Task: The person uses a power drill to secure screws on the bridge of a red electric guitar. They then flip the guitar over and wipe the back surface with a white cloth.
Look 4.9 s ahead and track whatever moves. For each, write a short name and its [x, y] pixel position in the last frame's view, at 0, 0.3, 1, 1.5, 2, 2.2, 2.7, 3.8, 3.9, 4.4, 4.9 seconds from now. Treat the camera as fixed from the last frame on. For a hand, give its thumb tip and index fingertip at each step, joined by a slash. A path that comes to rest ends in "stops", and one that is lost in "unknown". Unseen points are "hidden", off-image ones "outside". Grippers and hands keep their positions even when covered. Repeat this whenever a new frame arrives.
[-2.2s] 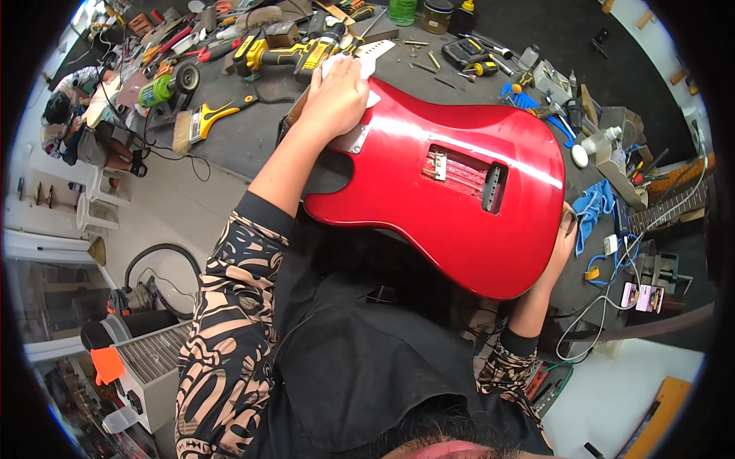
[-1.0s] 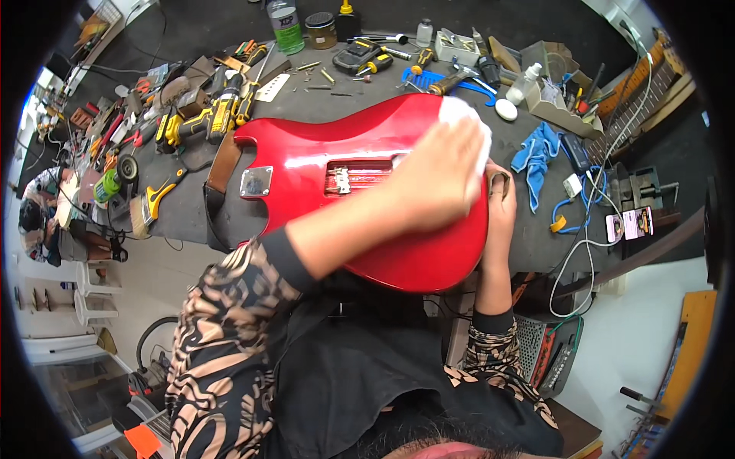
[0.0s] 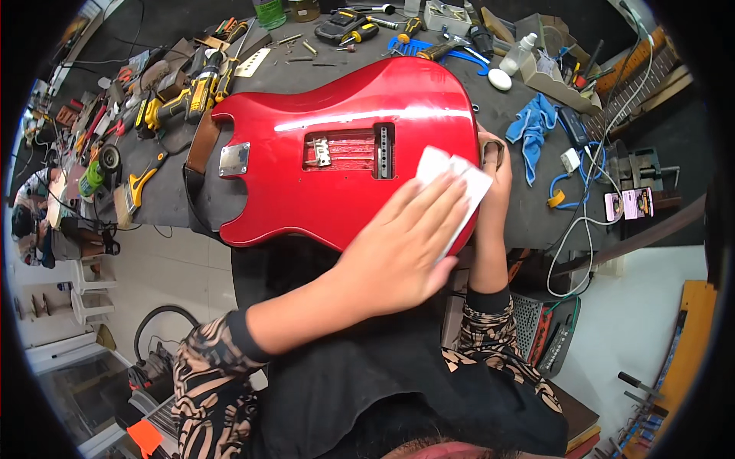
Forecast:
red electric guitar body: [350, 158] [347, 157] [358, 154] [347, 154] [359, 156] [367, 146] [377, 149] [374, 156] [382, 162] [357, 165] [357, 164]
white cloth: [455, 184] [444, 151] [377, 165] [421, 167] [290, 207] [402, 199] [287, 203] [267, 144] [305, 152] [288, 114] [415, 135]
left hand: [446, 252]/[452, 190] [459, 233]/[455, 167] [416, 217]/[404, 151] [434, 238]/[446, 180] [318, 219]/[307, 184] [411, 239]/[411, 186] [307, 220]/[291, 177] [291, 175]/[274, 136] [304, 183]/[300, 142] [295, 121]/[303, 91] [402, 173]/[427, 133]
right hand: [494, 141]/[475, 138] [491, 137]/[472, 135] [495, 137]/[476, 134] [490, 135]/[473, 132] [499, 135]/[482, 131] [504, 135]/[483, 132] [506, 137]/[490, 130] [503, 142]/[486, 135] [506, 142]/[486, 136] [497, 140]/[479, 137] [494, 141]/[475, 137]

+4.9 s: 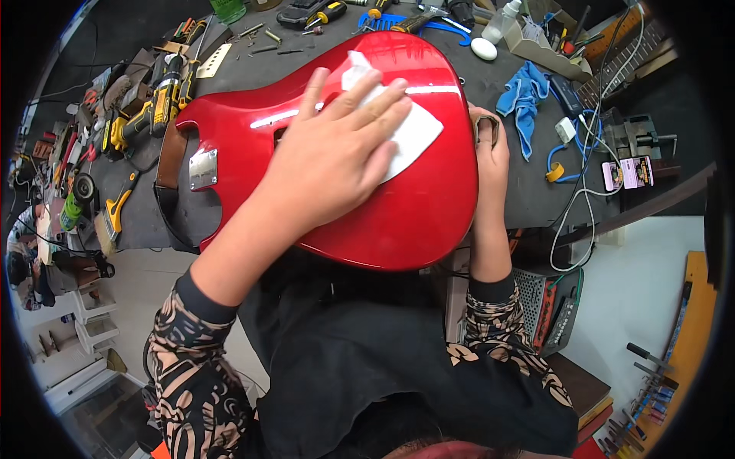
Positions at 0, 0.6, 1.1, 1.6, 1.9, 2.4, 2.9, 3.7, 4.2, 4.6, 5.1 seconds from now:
red electric guitar body: [339, 155] [339, 154] [333, 149] [329, 147] [331, 146] [338, 154] [329, 153] [349, 152] [352, 159] [352, 163] [346, 165]
white cloth: [400, 119] [409, 156] [420, 207] [455, 179] [462, 182] [404, 49] [260, 214] [257, 219] [216, 176] [226, 127] [205, 109]
left hand: [388, 163]/[413, 116] [388, 188]/[418, 138] [396, 228]/[434, 180] [425, 192]/[470, 160] [431, 201]/[475, 172] [403, 64]/[405, 32] [279, 238]/[261, 186] [281, 245]/[264, 200] [225, 193]/[209, 152] [238, 157]/[235, 115] [213, 131]/[210, 99]
right hand: [486, 118]/[465, 114] [486, 117]/[465, 114] [485, 116]/[465, 113] [486, 118]/[466, 115] [478, 116]/[464, 111] [474, 116]/[461, 110] [483, 117]/[465, 113] [494, 136]/[484, 103] [480, 142]/[478, 104] stops

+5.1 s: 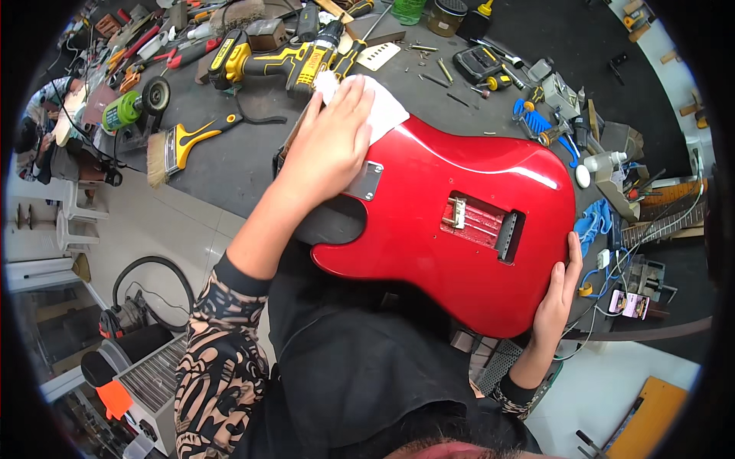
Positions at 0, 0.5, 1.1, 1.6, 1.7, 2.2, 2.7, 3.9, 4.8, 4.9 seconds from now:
red electric guitar body: [457, 225] [458, 222] [463, 231] [471, 222] [471, 219] [474, 225] [478, 226] [480, 226] [467, 223] [461, 214]
white cloth: [367, 106] [358, 105] [515, 161] [567, 214] [551, 241] [519, 158] [541, 200] [538, 159] [417, 251] [473, 273]
left hand: [368, 135]/[375, 98] [354, 122]/[347, 86] [497, 191]/[513, 156] [537, 235]/[564, 215] [523, 242]/[552, 225] [498, 188]/[521, 162] [517, 217]/[542, 189] [523, 185]/[544, 159] [410, 296]/[439, 264] [460, 313]/[487, 282]

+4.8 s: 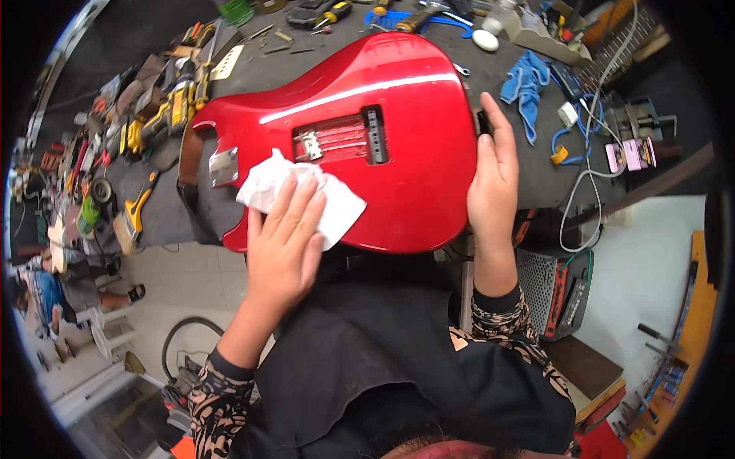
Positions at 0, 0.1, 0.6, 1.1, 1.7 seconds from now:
red electric guitar body: [347, 147] [343, 142] [359, 144] stops
white cloth: [305, 197] [375, 191] [267, 209] [244, 230] [288, 173]
left hand: [327, 242]/[333, 198] [387, 239]/[395, 193] [312, 238]/[285, 201] [272, 248]/[247, 219] [300, 206]/[287, 165]
right hand: [486, 134]/[480, 100] [488, 128]/[481, 97] [497, 112]/[484, 103] [501, 111]/[487, 101] [498, 117]/[485, 103]

